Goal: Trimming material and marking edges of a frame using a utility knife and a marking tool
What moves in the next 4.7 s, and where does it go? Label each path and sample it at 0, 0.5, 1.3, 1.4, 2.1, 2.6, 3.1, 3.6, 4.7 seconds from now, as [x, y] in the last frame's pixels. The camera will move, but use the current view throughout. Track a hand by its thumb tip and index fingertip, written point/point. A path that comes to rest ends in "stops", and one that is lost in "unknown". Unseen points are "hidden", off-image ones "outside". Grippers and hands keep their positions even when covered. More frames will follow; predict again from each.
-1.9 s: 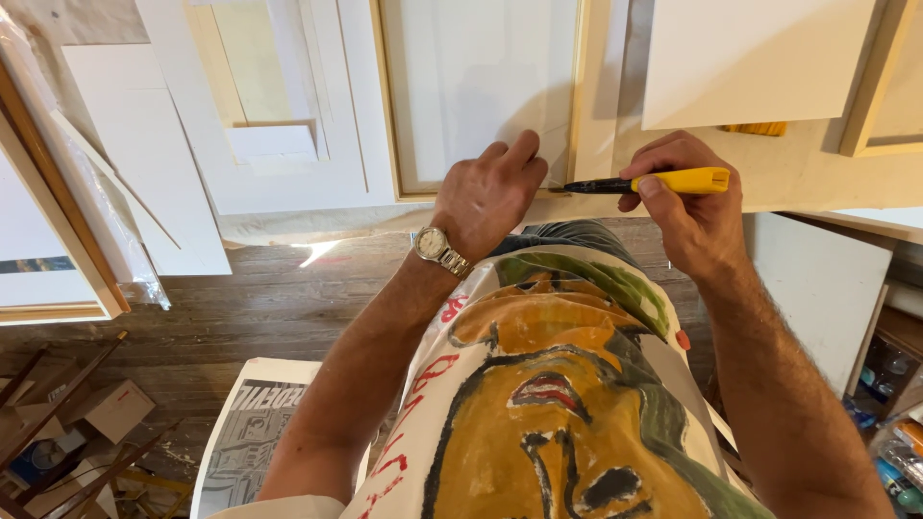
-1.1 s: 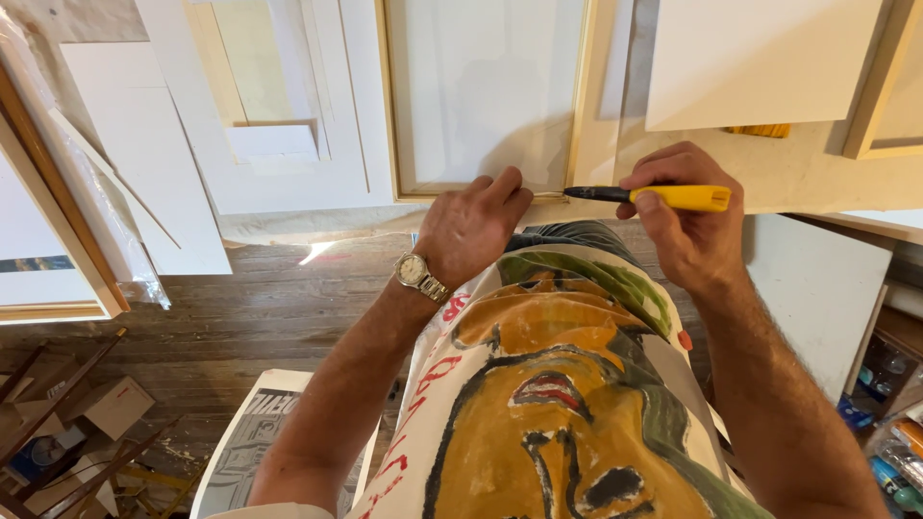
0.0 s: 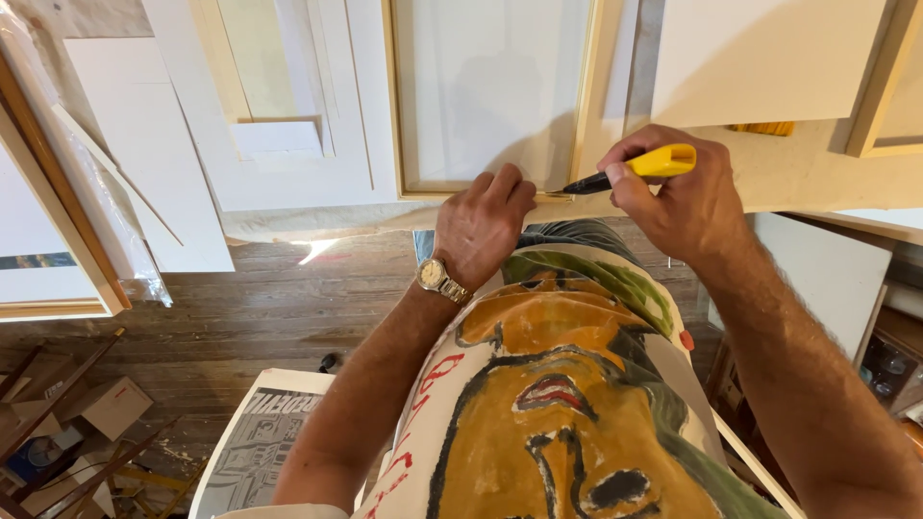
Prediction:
yellow and black utility knife: [629, 170] [623, 183] [622, 178] [622, 177] [627, 171] [624, 162] [617, 146] [615, 152] [755, 126]
short thin mat board sliver: [551, 195] [543, 196] [540, 194] [540, 194] [542, 193] [535, 194] [536, 193] [534, 193] [498, 160]
left hand: [533, 196]/[522, 202] [531, 200]/[513, 202] [531, 196]/[513, 200] [532, 196]/[515, 201] [531, 197]/[517, 200] [532, 198]/[510, 200] [531, 195]/[509, 202] [528, 194]/[511, 201] [476, 184]/[506, 164]
right hand: [610, 170]/[612, 168] [577, 206]/[573, 182] [573, 200]/[568, 184] [573, 199]/[567, 183] [576, 202]/[574, 179] [575, 198]/[574, 176] [567, 188]/[566, 166] [567, 189]/[564, 167] [684, 159]/[657, 134]

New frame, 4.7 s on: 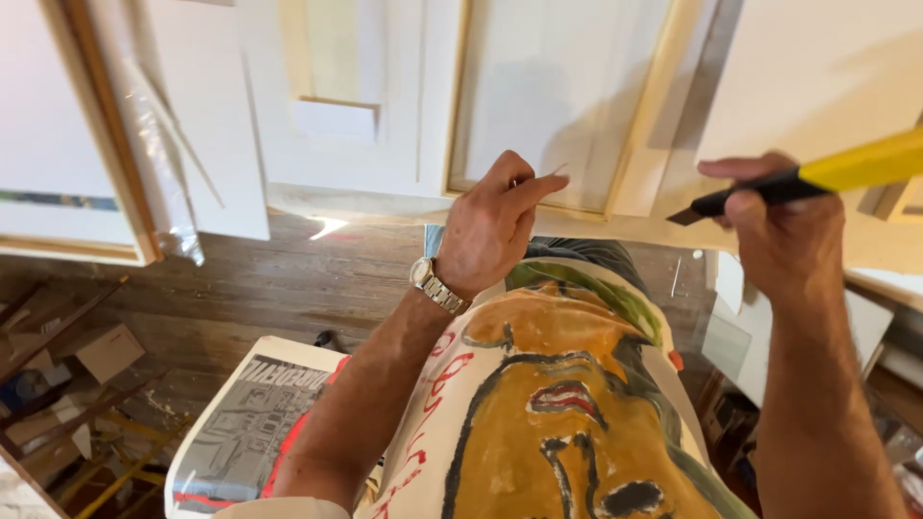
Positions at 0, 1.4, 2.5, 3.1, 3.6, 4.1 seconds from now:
yellow and black utility knife: [808, 179] [210, 219] [251, 196] [262, 177] [227, 204] [204, 189]
short thin mat board sliver: [554, 172] [213, 212] [229, 133] hidden hidden hidden
long tapered white mat board strip: [173, 130] [173, 130] [166, 97] [187, 102] [224, 143] [223, 154]
left hand: [529, 191]/[561, 177] [218, 208]/[216, 203] [201, 161]/[201, 153] [225, 180]/[209, 153] [221, 111]/[194, 98] [243, 108]/[214, 90]
right hand: [734, 199]/[710, 171] [210, 218]/[184, 190] [250, 218]/[270, 203] [254, 206]/[275, 182] [230, 236]/[229, 187] [209, 227]/[208, 180]

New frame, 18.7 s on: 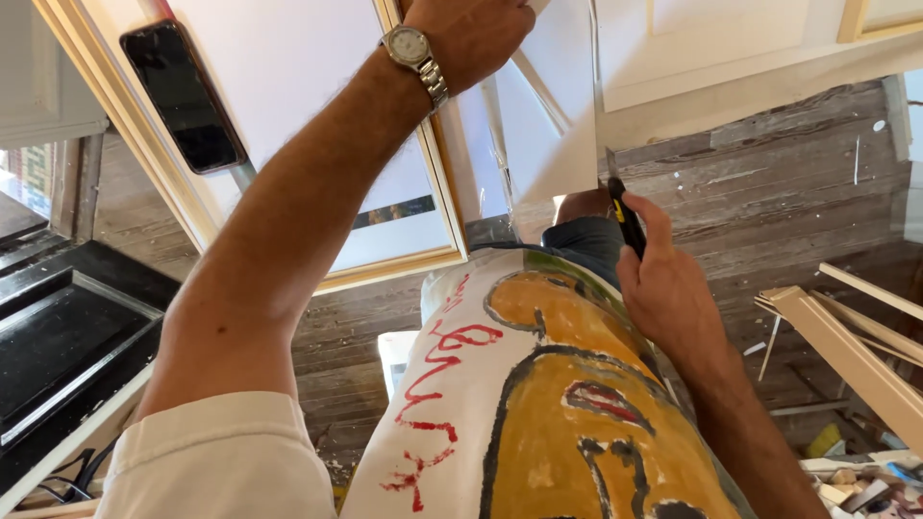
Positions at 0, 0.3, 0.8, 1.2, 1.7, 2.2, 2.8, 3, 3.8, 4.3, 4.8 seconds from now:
yellow and black utility knife: [627, 219] [603, 202] [555, 174] [547, 171] [546, 177] [616, 171] [560, 100] [522, 97] stops
short thin mat board sliver: [552, 104] [555, 93] [560, 77] [561, 81] [564, 82] [560, 76] [592, 115] [605, 130] [894, 47] outside outside
long tapered white mat board strip: hidden hidden [543, 98] [543, 101] [544, 102] [527, 108] [507, 116] stops
right hand: [628, 252]/[628, 196] [604, 237]/[607, 183] [561, 206]/[556, 162] [562, 213]/[549, 165] [555, 211]/[548, 171] [607, 203]/[630, 143] [561, 140]/[580, 101] [607, 133]/[606, 109] outside outside outside

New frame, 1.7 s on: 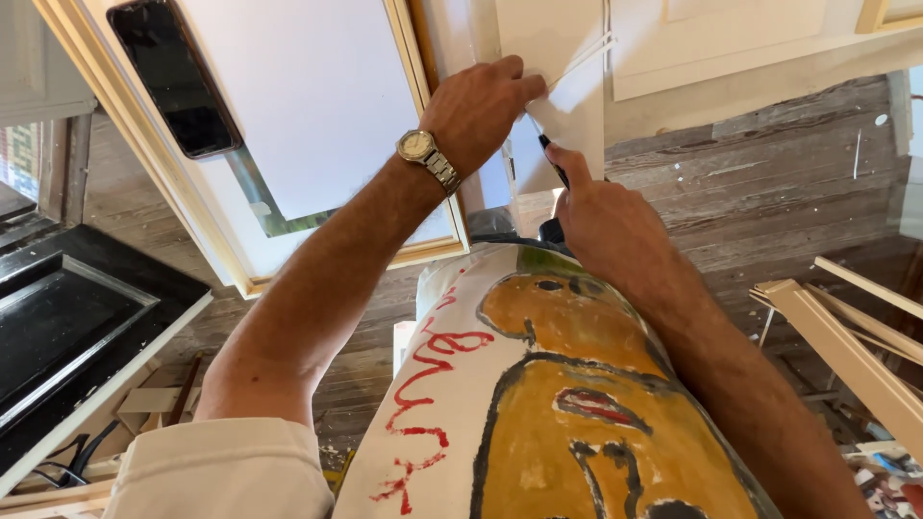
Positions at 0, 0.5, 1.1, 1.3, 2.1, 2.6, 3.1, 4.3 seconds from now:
yellow and black utility knife: [555, 161] [629, 156] [572, 80] [533, 76] stops
short thin mat board sliver: [577, 61] [574, 54] [608, 96] [622, 112] outside outside outside outside
long tapered white mat board strip: [555, 82] [538, 88] [517, 96] [510, 99] stops
left hand: [522, 101]/[533, 91] [542, 87]/[526, 61] [496, 38]/[495, 44] [562, 145]/[559, 145] [870, 88]/[868, 90] [867, 97]/[863, 101] [922, 86]/[922, 92] outside/[918, 46]
right hand: [565, 197]/[558, 155] [620, 189]/[646, 127] [575, 121]/[594, 81] [625, 115]/[623, 90] outside outside outside outside

